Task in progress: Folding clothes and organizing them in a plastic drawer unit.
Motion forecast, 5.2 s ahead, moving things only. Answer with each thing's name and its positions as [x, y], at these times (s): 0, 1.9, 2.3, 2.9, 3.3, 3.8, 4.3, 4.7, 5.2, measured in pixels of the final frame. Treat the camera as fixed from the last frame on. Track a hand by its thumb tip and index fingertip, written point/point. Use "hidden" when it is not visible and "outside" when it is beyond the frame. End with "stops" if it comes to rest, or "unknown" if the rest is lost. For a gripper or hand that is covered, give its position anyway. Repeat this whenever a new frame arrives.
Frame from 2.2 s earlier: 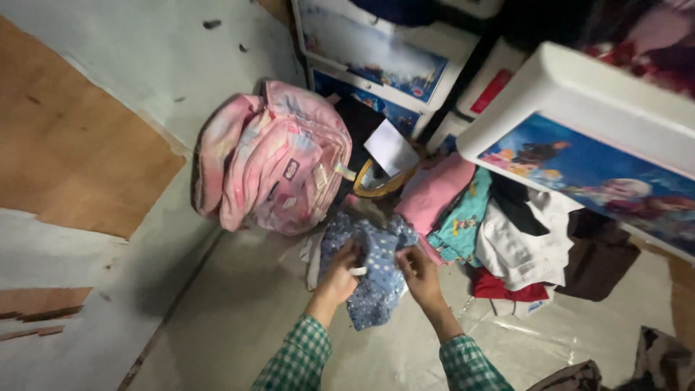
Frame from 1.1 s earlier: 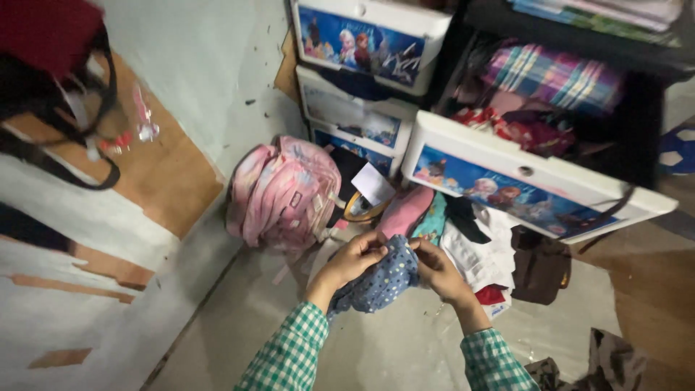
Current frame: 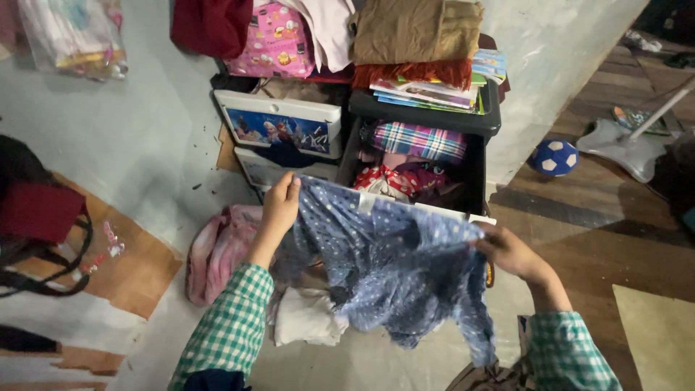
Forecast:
blue polka-dot shirt: [389, 261] [406, 267] [429, 191] [411, 199] [403, 214] [385, 196] [387, 177] [396, 204] [393, 198]
left hand: [301, 180]/[298, 176] [275, 168]/[285, 169] [298, 51]/[313, 58] [327, 106]/[333, 114] [349, 134]/[344, 146] [347, 101]/[347, 104] [340, 91]/[337, 83] [335, 129]/[329, 139] [345, 122]/[342, 123]
right hand: [468, 245]/[461, 228] [589, 262]/[588, 239] unknown

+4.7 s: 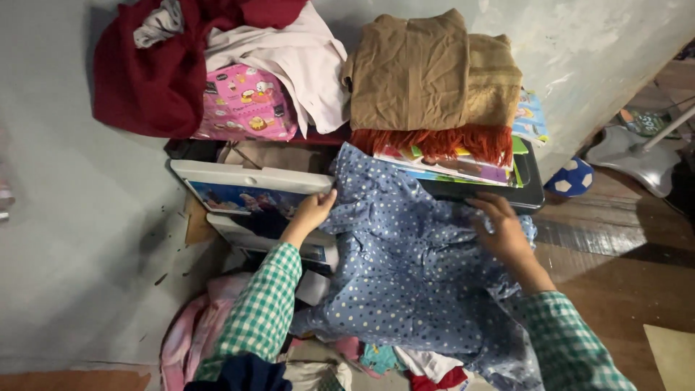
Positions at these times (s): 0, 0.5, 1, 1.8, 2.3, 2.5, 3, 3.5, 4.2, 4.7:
blue polka-dot shirt: [415, 272] [416, 277] [419, 288] [409, 228] [399, 209] [405, 211] [429, 254] [424, 258] [432, 263] [423, 256]
left hand: [338, 194]/[331, 203] [353, 195]/[347, 192] [352, 198]/[347, 207] [375, 120]/[359, 101] [364, 103]/[359, 99] [369, 122]/[359, 92] [333, 231]/[330, 238] [336, 292]/[338, 273] [319, 228]/[320, 231] [340, 190]/[337, 196]
right hand: [469, 221]/[467, 201] [424, 207]/[431, 199] [386, 232]/[379, 223] [400, 126]/[411, 105] [383, 83]/[372, 47] [400, 74]/[389, 42] [560, 191]/[572, 181] [552, 280]/[527, 287] [587, 237]/[582, 240] [546, 237]/[542, 225]

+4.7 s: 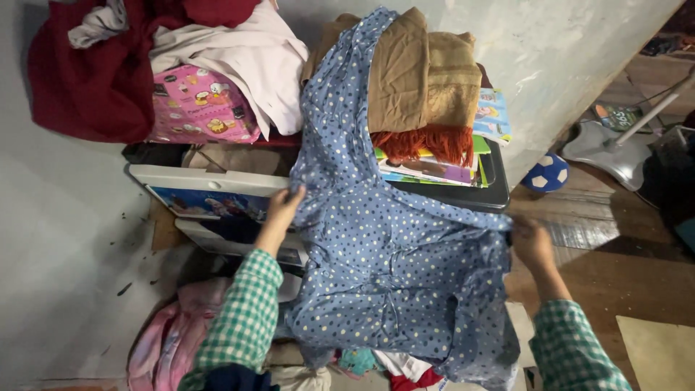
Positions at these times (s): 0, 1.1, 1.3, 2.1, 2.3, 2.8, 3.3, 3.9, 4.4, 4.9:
blue polka-dot shirt: [389, 255] [376, 272] [378, 273] [365, 272] [360, 275] [377, 291] [381, 297] [381, 298] [387, 294] [393, 282]
left hand: [304, 191]/[303, 196] [263, 227]/[268, 225] [274, 232]/[278, 249] [286, 230]/[285, 219] [285, 227]/[287, 216] [278, 220]/[275, 205] [274, 224]/[269, 208] [264, 225]/[263, 210] [270, 227]/[273, 220] [272, 202]/[269, 200]
right hand: [508, 235]/[506, 224] [544, 278]/[534, 264] [530, 288]/[516, 266] [361, 161]/[369, 168] [348, 178]/[341, 174] [301, 272]/[303, 249] [352, 229]/[357, 229] [511, 291]/[527, 256] [514, 246]/[512, 238] [502, 234]/[519, 226]

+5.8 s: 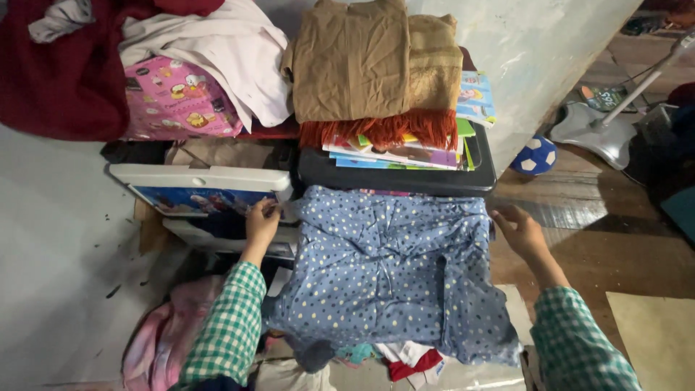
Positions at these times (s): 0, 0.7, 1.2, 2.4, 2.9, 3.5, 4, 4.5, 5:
blue polka-dot shirt: [391, 272] [383, 258] [382, 256] [376, 278] [365, 272] [391, 234] [386, 238] [394, 239] [391, 244]
left hand: [281, 205]/[274, 200] [262, 326]/[280, 314] [270, 379]/[276, 372] [244, 386]/[259, 379] [189, 240]/[228, 227] [275, 224]/[277, 226] [251, 243]/[256, 244] [290, 252]/[299, 254] [257, 229]/[254, 230]
right hand: [493, 214]/[496, 209] [500, 379]/[526, 305] outside/[505, 379] [516, 351]/[500, 347] [571, 281]/[562, 276] [503, 247]/[500, 233] [505, 253]/[493, 252] [500, 249]/[505, 253] [529, 245]/[536, 254]

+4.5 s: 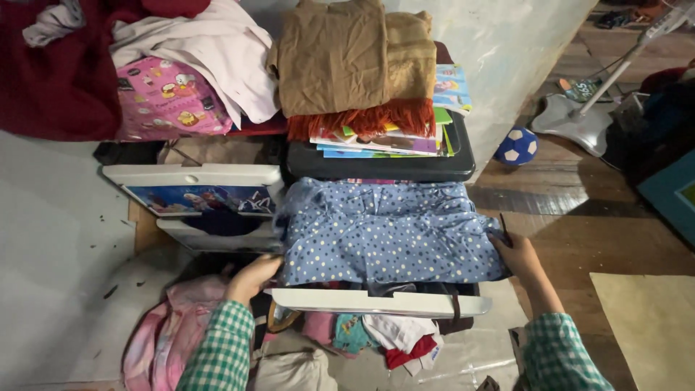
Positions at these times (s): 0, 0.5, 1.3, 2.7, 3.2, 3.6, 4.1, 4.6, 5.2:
blue polka-dot shirt: [386, 234] [382, 237] [376, 237] [354, 245] [374, 242] [372, 244] [374, 243] [377, 244] [382, 246]
left hand: [285, 254]/[294, 255] [250, 232]/[248, 234] [268, 268]/[285, 300] [244, 274]/[246, 248] [255, 273]/[262, 262] [250, 274]/[267, 256] [253, 265]/[266, 257] [271, 262]/[270, 251] [310, 250]/[314, 232]
right hand: [489, 236]/[495, 240] [516, 228]/[524, 237] [424, 200]/[426, 185] [341, 200]/[339, 184] [303, 208]/[300, 204] [476, 165]/[451, 151] [446, 259]/[442, 224] [449, 282]/[435, 251] [439, 293]/[425, 268]

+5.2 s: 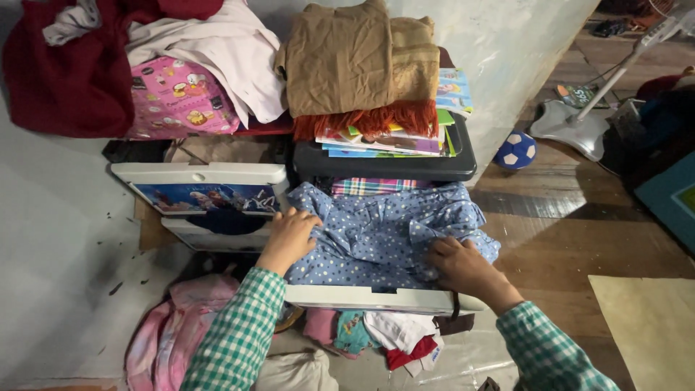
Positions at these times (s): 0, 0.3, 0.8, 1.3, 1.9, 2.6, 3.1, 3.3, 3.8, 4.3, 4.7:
blue polka-dot shirt: [386, 237] [383, 236] [389, 241] [383, 235] [388, 238] [409, 234] [437, 232] [438, 235] [413, 224] [378, 240] [382, 237]
left hand: [315, 243]/[319, 225] [308, 243]/[315, 229] [305, 244]/[311, 228] [303, 247]/[311, 235] [448, 225]/[438, 202] [501, 226]/[478, 200] [530, 229]/[509, 198] [508, 221]/[494, 195] [370, 176]/[403, 196] [338, 236]/[332, 220] [382, 250]/[388, 239]
right hand: [440, 283]/[426, 260] [442, 265]/[435, 257] [502, 187]/[500, 181] [484, 252]/[474, 241] [479, 218]/[452, 227] [525, 213]/[498, 213] [574, 206]/[537, 202] [569, 196]/[540, 193] [397, 206]/[410, 194] [404, 226]/[408, 211] [412, 244]/[434, 230]

